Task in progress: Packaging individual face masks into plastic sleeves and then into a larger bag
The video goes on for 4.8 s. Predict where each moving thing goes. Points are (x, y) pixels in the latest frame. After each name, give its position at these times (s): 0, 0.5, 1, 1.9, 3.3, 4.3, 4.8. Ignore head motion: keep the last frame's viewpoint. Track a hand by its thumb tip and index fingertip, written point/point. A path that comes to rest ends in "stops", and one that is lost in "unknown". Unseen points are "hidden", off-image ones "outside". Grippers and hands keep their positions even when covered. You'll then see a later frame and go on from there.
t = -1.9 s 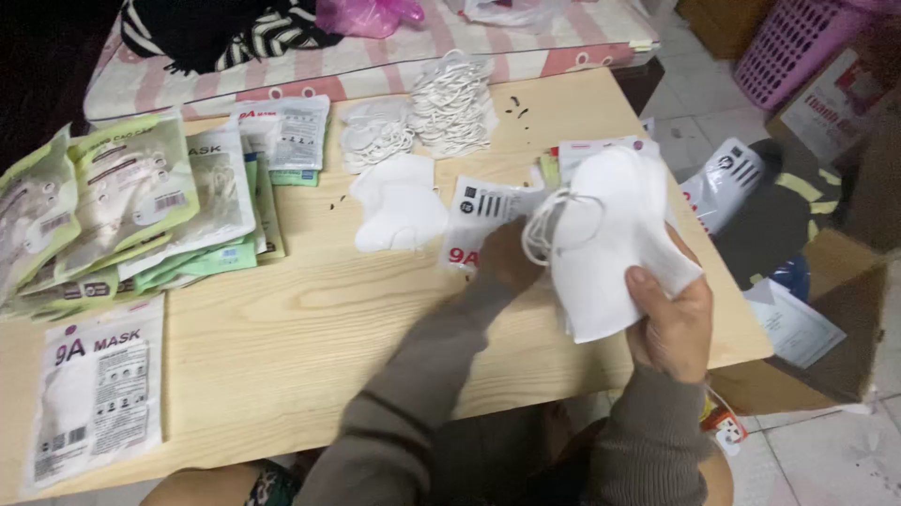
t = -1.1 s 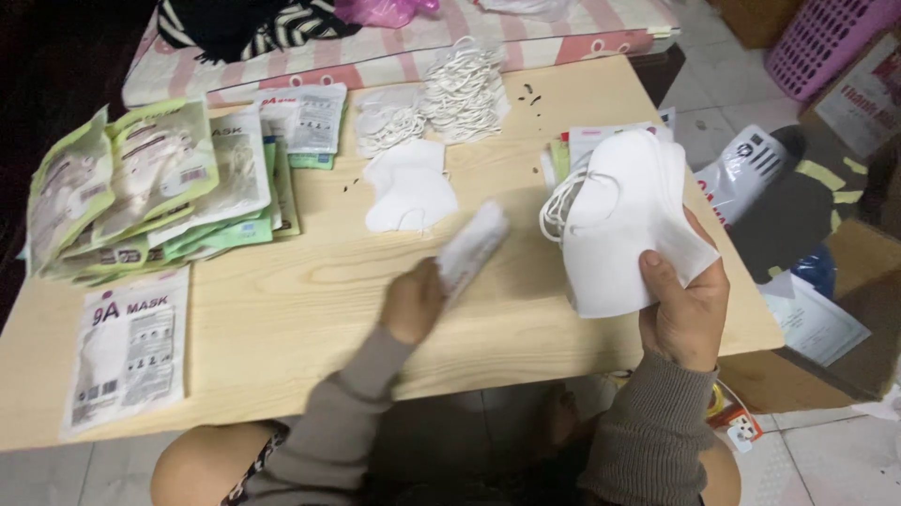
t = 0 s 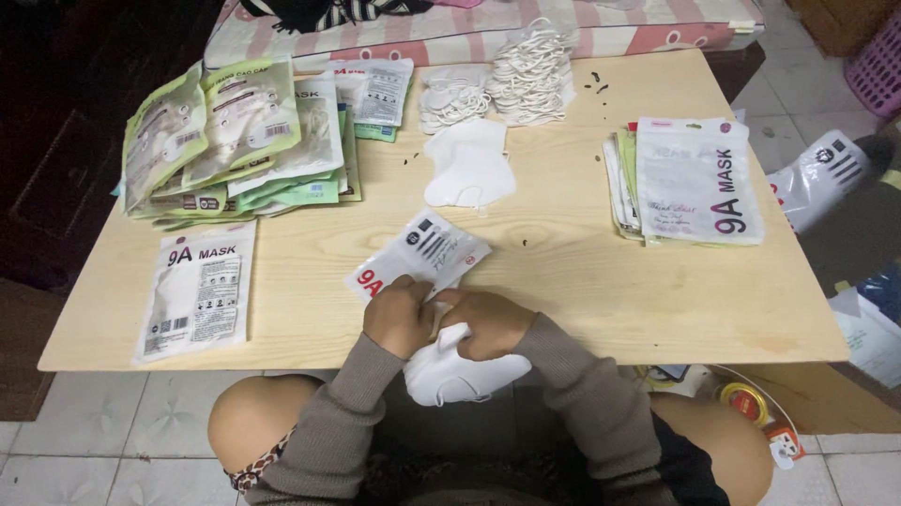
white 9A mask sleeve with red lettering: (418, 261) (427, 258) (422, 247) (422, 257) (435, 290) (436, 314) (317, 305)
stack of white masks: (462, 371) (460, 374) (487, 312) (477, 297) hidden hidden hidden
left hand: (428, 309)/(429, 293) (391, 275)/(386, 251) (422, 300)/(421, 273) (447, 307)/(440, 274) (485, 315)/(483, 296) (412, 268)/(408, 260) (264, 321)/(250, 306)
right hand: (462, 344)/(438, 338) (462, 348)/(438, 342) (504, 294)/(494, 275) (487, 277)/(488, 252) (481, 308)/(476, 293) (468, 288)/(473, 249) (423, 262)/(425, 222)

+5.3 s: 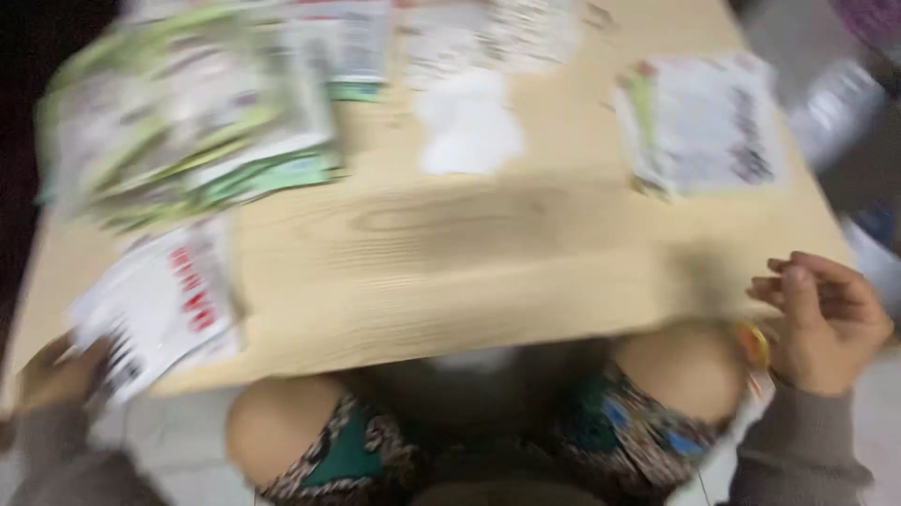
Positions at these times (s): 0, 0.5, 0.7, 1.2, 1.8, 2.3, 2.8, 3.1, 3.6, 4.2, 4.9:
right hand: (781, 271)/(787, 266) (636, 365)/(650, 353) (647, 339)/(650, 319) (639, 314)/(635, 324) (647, 319)/(644, 328) (670, 352)/(675, 327) (658, 353)/(664, 326) (669, 357)/(671, 324) (671, 354)/(674, 332) (665, 363)/(668, 328) (661, 329)/(660, 339)

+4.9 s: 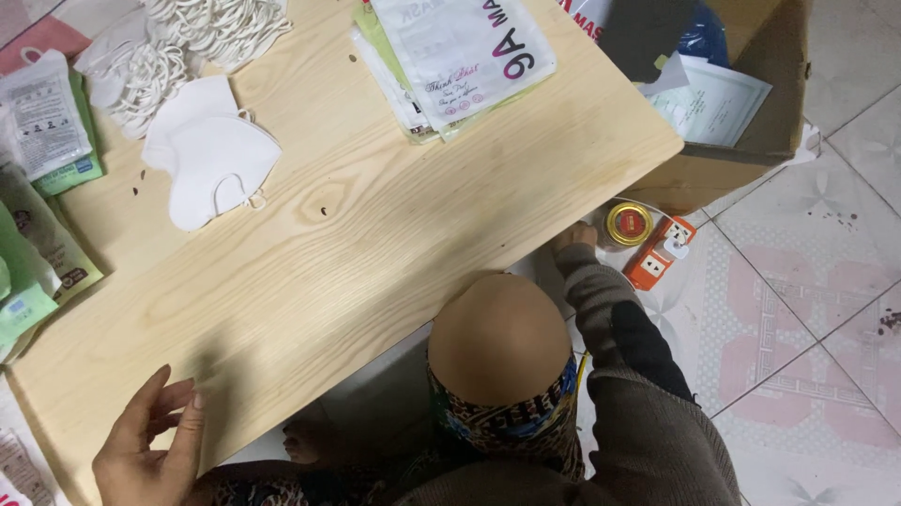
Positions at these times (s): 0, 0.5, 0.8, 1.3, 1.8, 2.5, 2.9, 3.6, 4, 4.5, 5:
small pile of white masks: (206, 143) (206, 143) (206, 143) (206, 143) (206, 143) (206, 143) (206, 143) (206, 143) (206, 143) (206, 143) (177, 148)
white folded face mask: hidden hidden hidden (217, 180) (207, 184) (224, 184) (208, 218) (208, 263) (213, 261) hidden hidden
white folded face mask: hidden hidden hidden hidden hidden hidden hidden (217, 162) (220, 165) (229, 258) (184, 270)
left hand: (198, 404)/(165, 370) (182, 404)/(153, 367) (181, 375)/(166, 338) (191, 311)/(190, 292) (195, 301)/(198, 286) (179, 277)/(177, 262) (152, 239)/(139, 227) (164, 249)/(178, 242) (165, 252)/(178, 240) (170, 247)/(189, 239) (120, 263)/(135, 257)
right hand: (555, 232)/(559, 241) (567, 266)/(559, 238) (608, 281)/(612, 267) (253, 159)/(251, 131) (242, 162)/(228, 112) (253, 165)/(238, 122) (242, 203)/(224, 186) (223, 168)/(219, 111) (203, 120)/(198, 110) (209, 227)/(214, 219) (226, 199)/(204, 166)

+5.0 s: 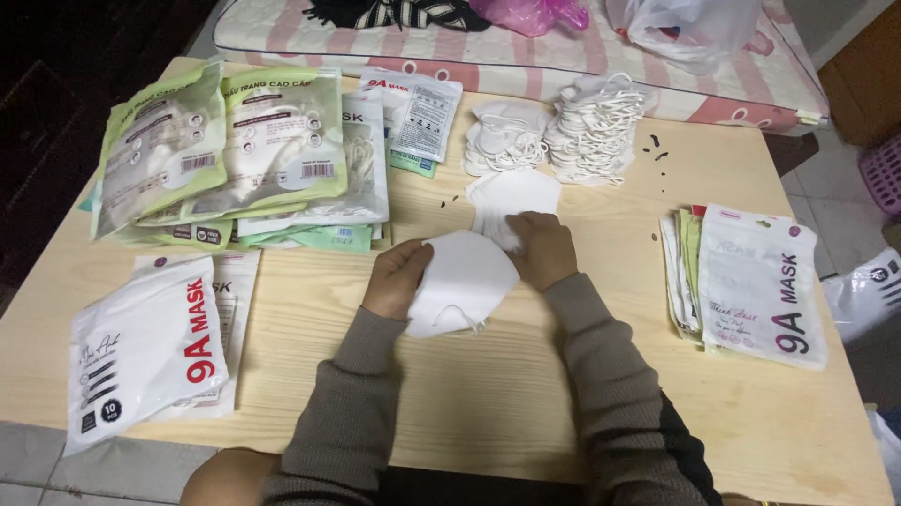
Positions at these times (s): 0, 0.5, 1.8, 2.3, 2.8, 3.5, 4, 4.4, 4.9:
small pile of white masks: (511, 201) (530, 252) (529, 241) stops
white folded face mask: (460, 284) (451, 295) (468, 306) hidden hidden hidden hidden hidden hidden
white folded face mask: hidden hidden (551, 289) (486, 302) (481, 307) (471, 303) hidden hidden hidden
white folded face mask: hidden hidden hidden hidden (536, 253) (559, 292) (487, 305) (487, 313) (457, 296)
white folded face mask: hidden hidden hidden hidden hidden hidden hidden (531, 247) (515, 236)
left hand: (427, 247)/(439, 251) (422, 251)/(433, 255) (461, 267)/(471, 268) (465, 264)/(476, 267) (464, 271)/(475, 276) (457, 267)/(466, 276) (464, 269)/(473, 272) (463, 275)/(471, 274) (434, 265)/(426, 280)
right hand: (503, 251)/(506, 220) (528, 283)/(536, 264) (568, 257)/(568, 255) (509, 270)/(505, 273) (552, 261)/(582, 232) (584, 254)/(588, 246) (518, 272)/(522, 266) (547, 258)/(570, 236) (526, 245)/(549, 220)

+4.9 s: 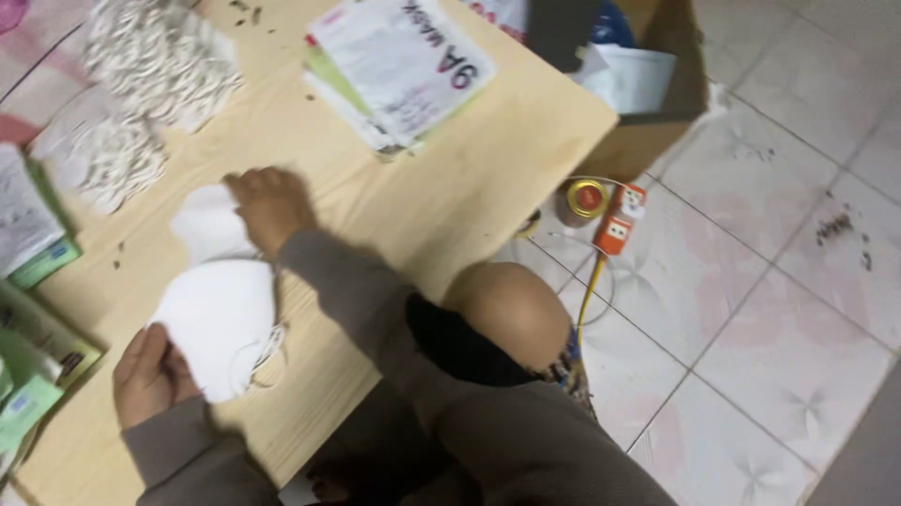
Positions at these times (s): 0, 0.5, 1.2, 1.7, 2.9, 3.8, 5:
white folded face mask: (218, 323) (200, 341) hidden hidden hidden hidden hidden
white folded face mask: (215, 222) (158, 247) (196, 343) (203, 335) (219, 336) hidden hidden
white folded face mask: hidden hidden (225, 217) (219, 213) (208, 220) (260, 303) (256, 318)
left hand: (160, 330)/(167, 348) (148, 341)/(152, 353) (155, 340)/(161, 347) (158, 345)/(149, 387) (169, 344)/(164, 364) (185, 326)/(187, 316) (191, 338)/(163, 316)
right hand: (237, 217)/(223, 179) (186, 221)/(182, 198) (201, 295)/(197, 284) (215, 233)/(230, 236) (232, 186)/(230, 185) (254, 254)/(258, 244) (220, 181)/(225, 174)

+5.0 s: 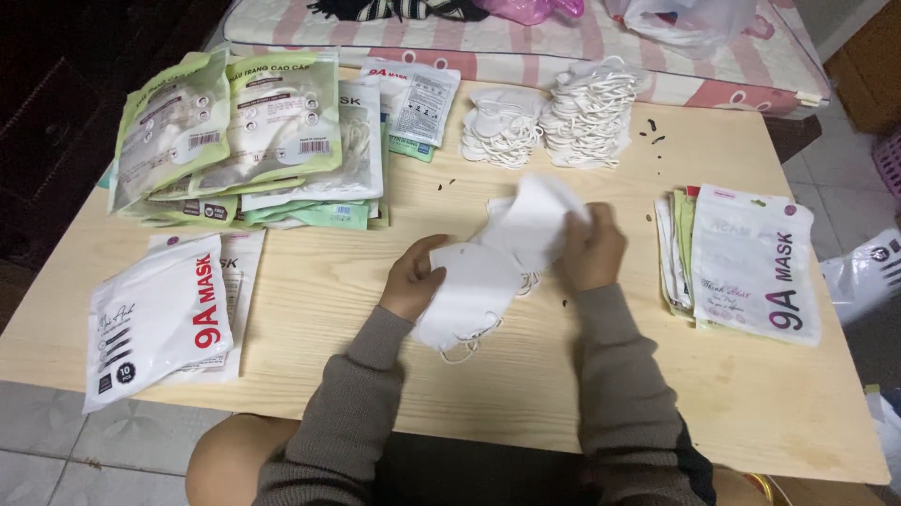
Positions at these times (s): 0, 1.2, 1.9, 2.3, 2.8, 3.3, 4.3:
white folded face mask: (538, 221) (471, 297) (472, 298) (469, 296) hidden hidden hidden
white folded face mask: hidden (520, 229) (518, 229) (560, 211) (470, 293) (468, 294) (475, 298)
white folded face mask: hidden hidden hidden hidden (524, 224) (524, 224) (559, 217)
left hand: (440, 270)/(444, 242) (452, 265)/(455, 268) (453, 261)/(459, 267) (447, 263)/(452, 270) (445, 257)/(457, 262) (452, 258)/(460, 263) (454, 264)/(461, 269)
right hand: (572, 215)/(579, 214) (530, 239)/(561, 205) (537, 239)/(543, 228) (596, 219)/(592, 211) (501, 275)/(497, 268) (506, 261)/(501, 256) (599, 208)/(605, 205)

